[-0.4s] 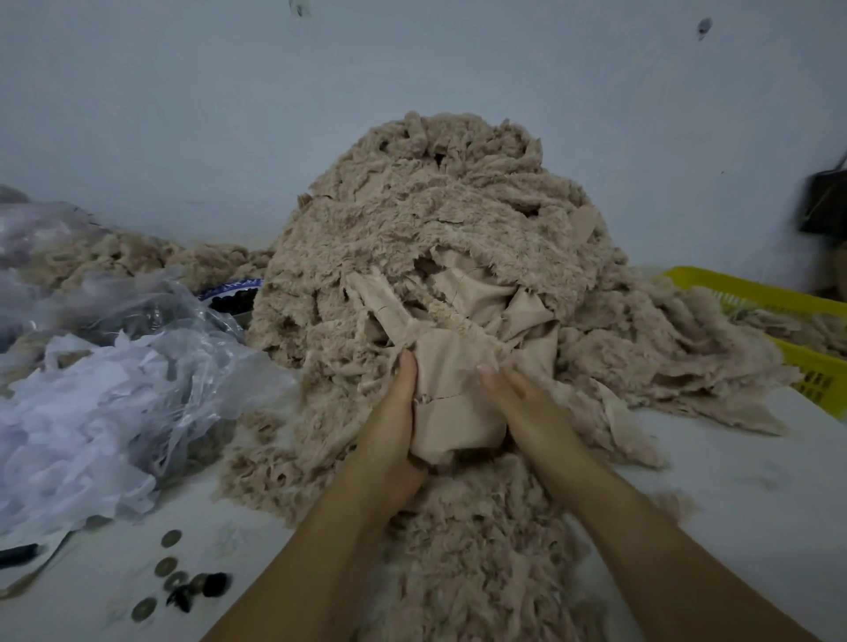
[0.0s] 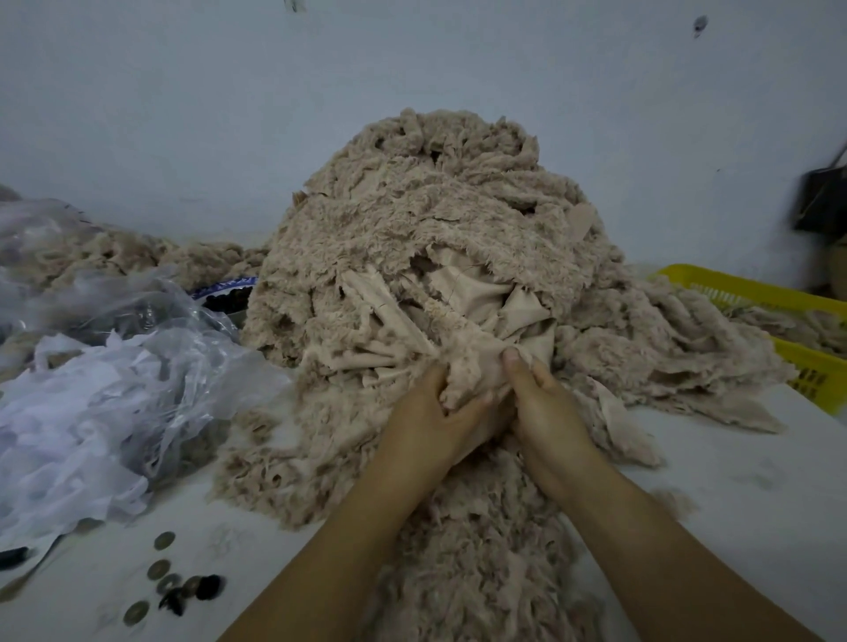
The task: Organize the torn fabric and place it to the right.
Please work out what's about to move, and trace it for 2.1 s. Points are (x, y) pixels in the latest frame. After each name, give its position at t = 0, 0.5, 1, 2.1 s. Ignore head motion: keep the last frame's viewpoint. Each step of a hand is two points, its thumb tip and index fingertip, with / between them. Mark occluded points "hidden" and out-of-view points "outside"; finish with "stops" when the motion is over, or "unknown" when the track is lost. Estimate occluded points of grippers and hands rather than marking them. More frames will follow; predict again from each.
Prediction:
beige torn fabric piece: (470, 368) (456, 356) (443, 375) (471, 362)
left hand: (503, 390)/(491, 381) (364, 332)/(401, 325) (414, 351)/(462, 358) (499, 371)/(460, 452)
right hand: (502, 351)/(482, 353) (587, 345)/(570, 341) (456, 401)/(444, 399) (556, 344)/(532, 361)

